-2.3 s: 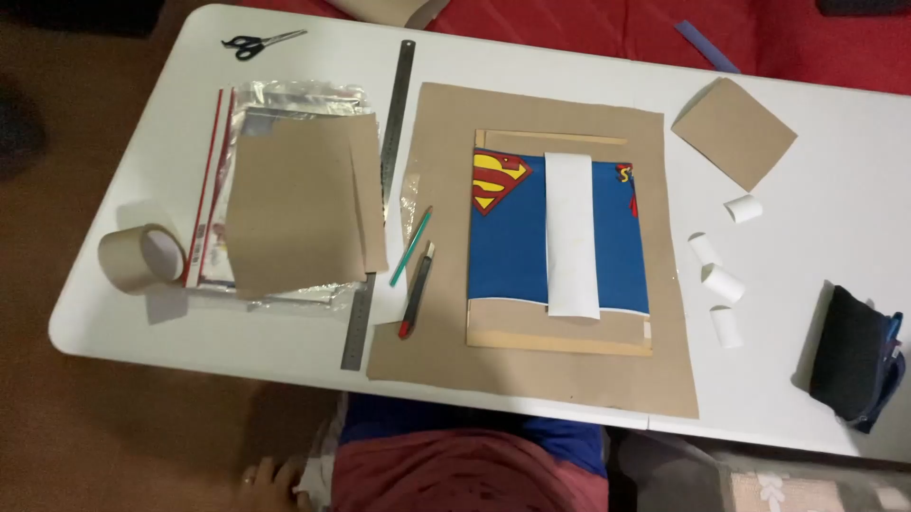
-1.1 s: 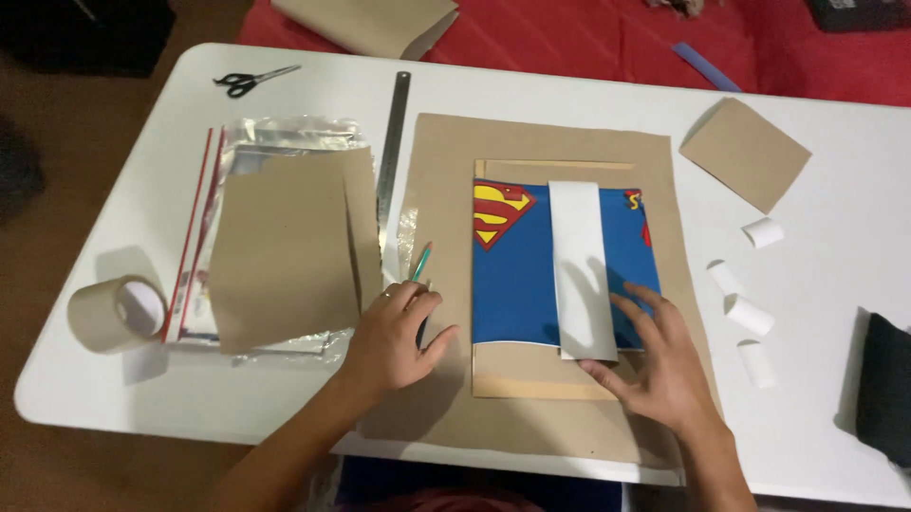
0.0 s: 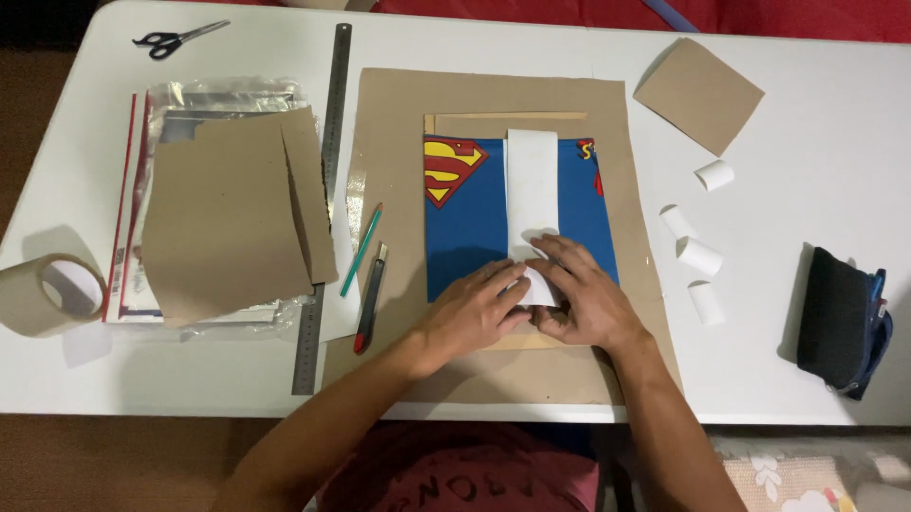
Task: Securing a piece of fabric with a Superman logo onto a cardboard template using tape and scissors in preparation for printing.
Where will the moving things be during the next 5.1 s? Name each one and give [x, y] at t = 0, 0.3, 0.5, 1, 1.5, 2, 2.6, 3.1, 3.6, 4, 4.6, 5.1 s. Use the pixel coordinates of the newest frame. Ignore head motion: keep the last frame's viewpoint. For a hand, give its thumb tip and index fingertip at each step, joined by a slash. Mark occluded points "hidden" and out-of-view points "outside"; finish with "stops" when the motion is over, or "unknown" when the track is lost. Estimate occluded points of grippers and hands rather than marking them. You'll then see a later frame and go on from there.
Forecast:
cardboard template wrapped in blue Superman fabric: [518, 225] [518, 225] [518, 225] [518, 225] [518, 231] [494, 280] [494, 272] stops
long white paper strip: [534, 210] [550, 194] [550, 194] [550, 194] [550, 194] [550, 194] [514, 260] [505, 273] stops
left hand: [531, 314]/[528, 283] [509, 286]/[498, 250] [449, 222]/[420, 198] [388, 229]/[373, 211] [432, 240]/[416, 238] [409, 281]/[380, 281] [497, 175]/[489, 157] [499, 215]/[495, 189] [504, 217]/[500, 185] [509, 218]/[503, 204] [514, 251]/[511, 232] [515, 281]/[510, 225]
right hand: [532, 309]/[523, 262] [577, 303]/[614, 215] [613, 252]/[657, 204] [626, 221]/[648, 207] [595, 237]/[615, 224] [557, 322]/[595, 289] [510, 354]/[511, 337] [506, 371]/[495, 354] [513, 378]/[497, 362] [509, 377]/[498, 362] [513, 388]/[499, 371] [498, 376]/[497, 364]

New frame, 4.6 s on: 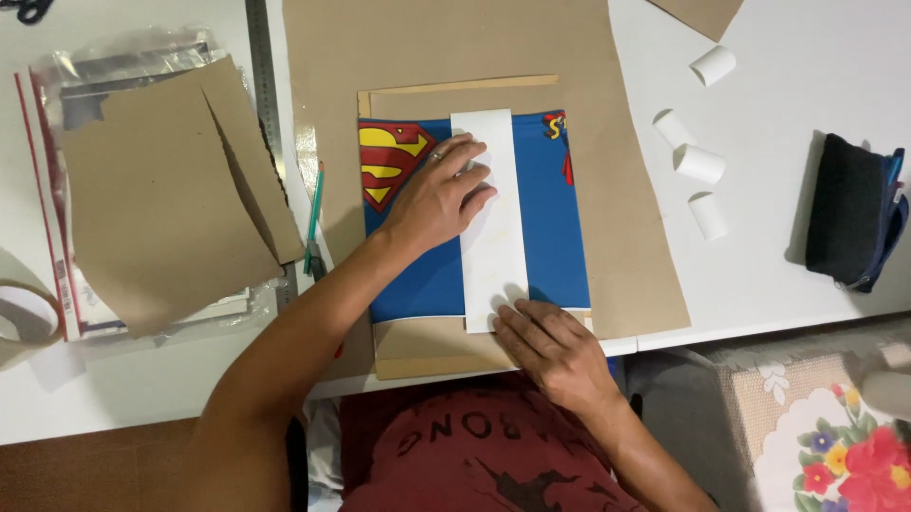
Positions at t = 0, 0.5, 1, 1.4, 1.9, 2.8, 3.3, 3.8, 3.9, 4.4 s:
left hand: [494, 189]/[488, 168] [498, 223]/[485, 160] [511, 172]/[506, 136] [529, 189]/[508, 134] [528, 193]/[512, 135] [538, 218]/[514, 151] [538, 218]/[513, 152] [530, 232]/[518, 174] [523, 251]/[514, 192] [510, 252]/[509, 202]
right hand: [509, 341]/[492, 324] [492, 329]/[490, 316] [491, 304]/[479, 293] [486, 295]/[472, 271] [489, 344]/[486, 285] [483, 331]/[479, 303] [472, 360]/[473, 326] [483, 351]/[478, 323] [486, 348]/[478, 322] [506, 327]/[498, 309]

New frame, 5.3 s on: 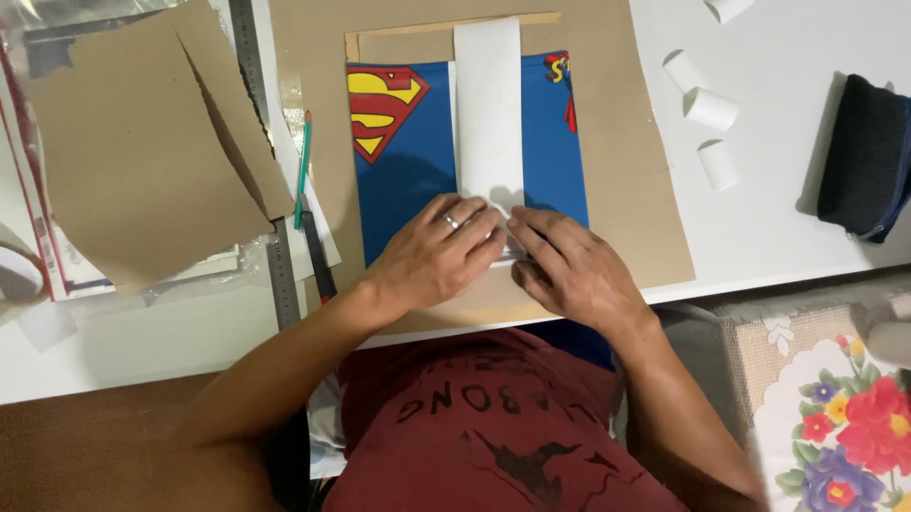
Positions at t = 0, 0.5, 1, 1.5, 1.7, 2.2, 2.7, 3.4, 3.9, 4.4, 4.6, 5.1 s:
left hand: [494, 245]/[499, 234] [467, 272]/[466, 261] [477, 288]/[471, 285] [477, 287]/[471, 279] [474, 284]/[466, 282] [512, 280]/[507, 266] [519, 280]/[519, 281] [520, 278]/[517, 284] [518, 279]/[515, 281] [439, 276]/[441, 275] [427, 271]/[428, 268] [415, 272]/[408, 276]
right hand: [515, 260]/[506, 221] [521, 272]/[523, 256] [523, 276]/[527, 276] [520, 274]/[526, 274] [520, 278]/[520, 272] [561, 265]/[565, 257] [579, 265]/[577, 261] [588, 272]/[589, 270] [551, 268]/[552, 260] [548, 272]/[547, 266] [524, 270]/[528, 263] [453, 276]/[454, 270]

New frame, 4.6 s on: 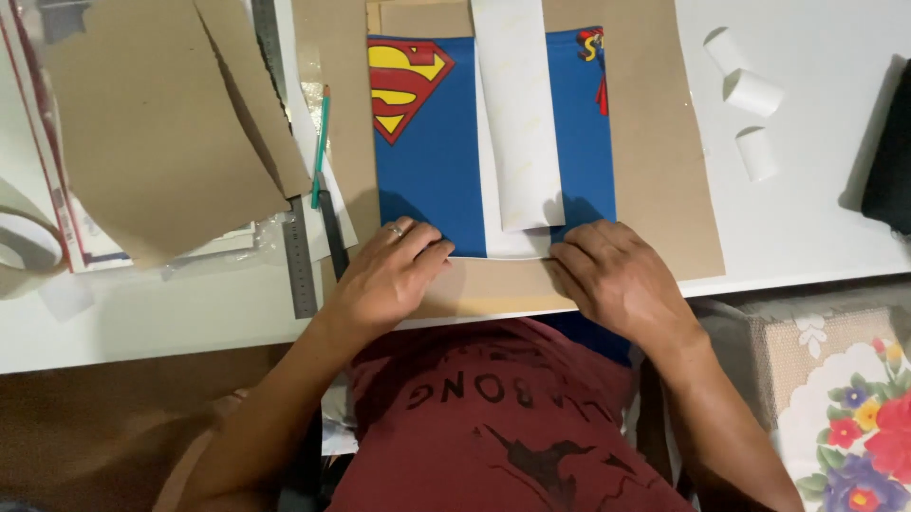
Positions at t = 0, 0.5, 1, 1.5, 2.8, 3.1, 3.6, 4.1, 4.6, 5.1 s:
left hand: [446, 256]/[447, 253] [435, 257]/[427, 260] [422, 257]/[412, 268] [414, 270]/[400, 278] [404, 287]/[405, 273] [408, 295]/[406, 285] [435, 279]/[423, 279] [492, 280]/[483, 255] [585, 318]/[582, 294] [584, 308]/[589, 287]
right hand: [547, 258]/[552, 251] [474, 262]/[474, 256] [477, 274]/[479, 274] [479, 280]/[482, 278] [485, 300]/[488, 293] [483, 295]/[480, 288] [530, 278]/[525, 273] [602, 253]/[605, 251] [610, 248]/[611, 249] [640, 255]/[631, 264]

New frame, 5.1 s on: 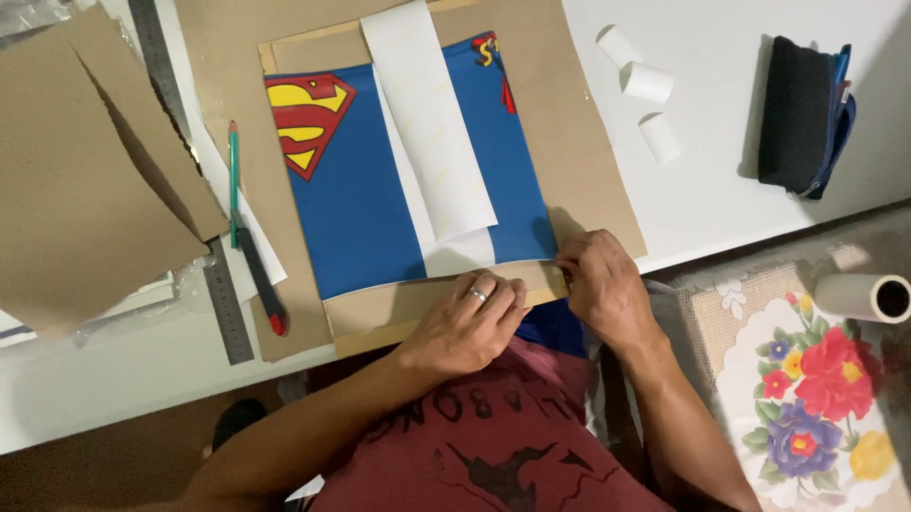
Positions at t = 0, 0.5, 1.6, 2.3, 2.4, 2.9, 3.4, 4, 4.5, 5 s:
long white paper strip: [428, 121] [428, 121] [428, 121] [428, 121] [428, 121] [428, 121] [428, 121] [427, 118] [427, 142] [435, 177]
left hand: [517, 309]/[521, 287] [519, 313]/[521, 292] [394, 316]/[382, 305] [341, 294]/[344, 298] [347, 292]/[346, 297] [389, 289]/[389, 288] [410, 331]/[394, 291] [362, 258]/[376, 232] [349, 217]/[374, 198] [439, 238]/[449, 206]
right hand: [566, 249]/[560, 258] [556, 253]/[557, 263] [468, 276]/[470, 266] [460, 278]/[463, 279] [453, 282]/[458, 279] [437, 293]/[435, 290] [454, 305]/[456, 291] [473, 225]/[464, 210] [466, 257]/[467, 256] [474, 320]/[471, 298]

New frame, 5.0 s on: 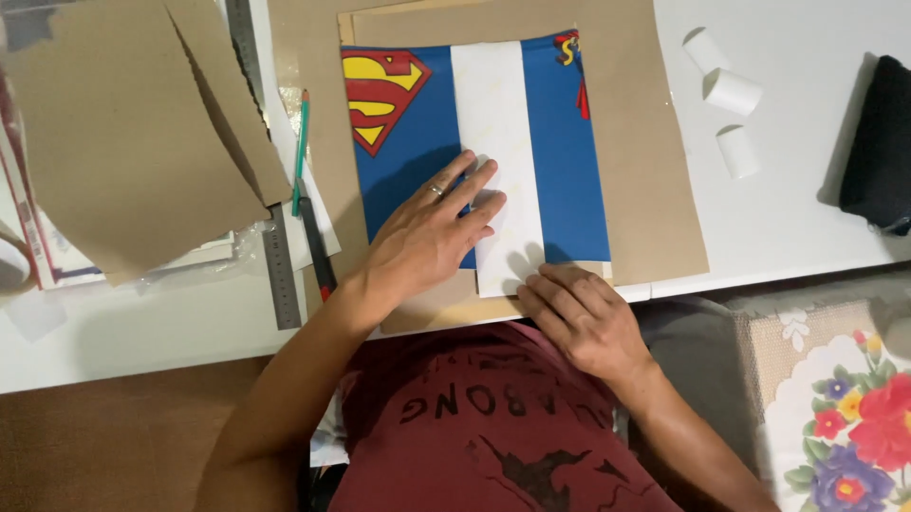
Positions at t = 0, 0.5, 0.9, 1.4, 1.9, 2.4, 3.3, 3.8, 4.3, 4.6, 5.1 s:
left hand: [494, 229]/[506, 199] [508, 215]/[518, 183] [510, 214]/[516, 178] [510, 218]/[509, 176] [520, 221]/[515, 171] [525, 220]/[522, 164] [506, 275]/[519, 172] [495, 278]/[518, 168] [496, 263]/[516, 156] [517, 231]/[527, 123] [538, 322]/[560, 245]
right hand: [523, 317]/[520, 294] [532, 302]/[522, 282] [532, 296]/[518, 280] [532, 295]/[520, 278] [535, 296]/[519, 277] [546, 284]/[531, 275] [500, 328]/[512, 295] [531, 336]/[542, 300] [717, 248]/[730, 222] [721, 175]/[747, 139] [709, 146]/[731, 127]

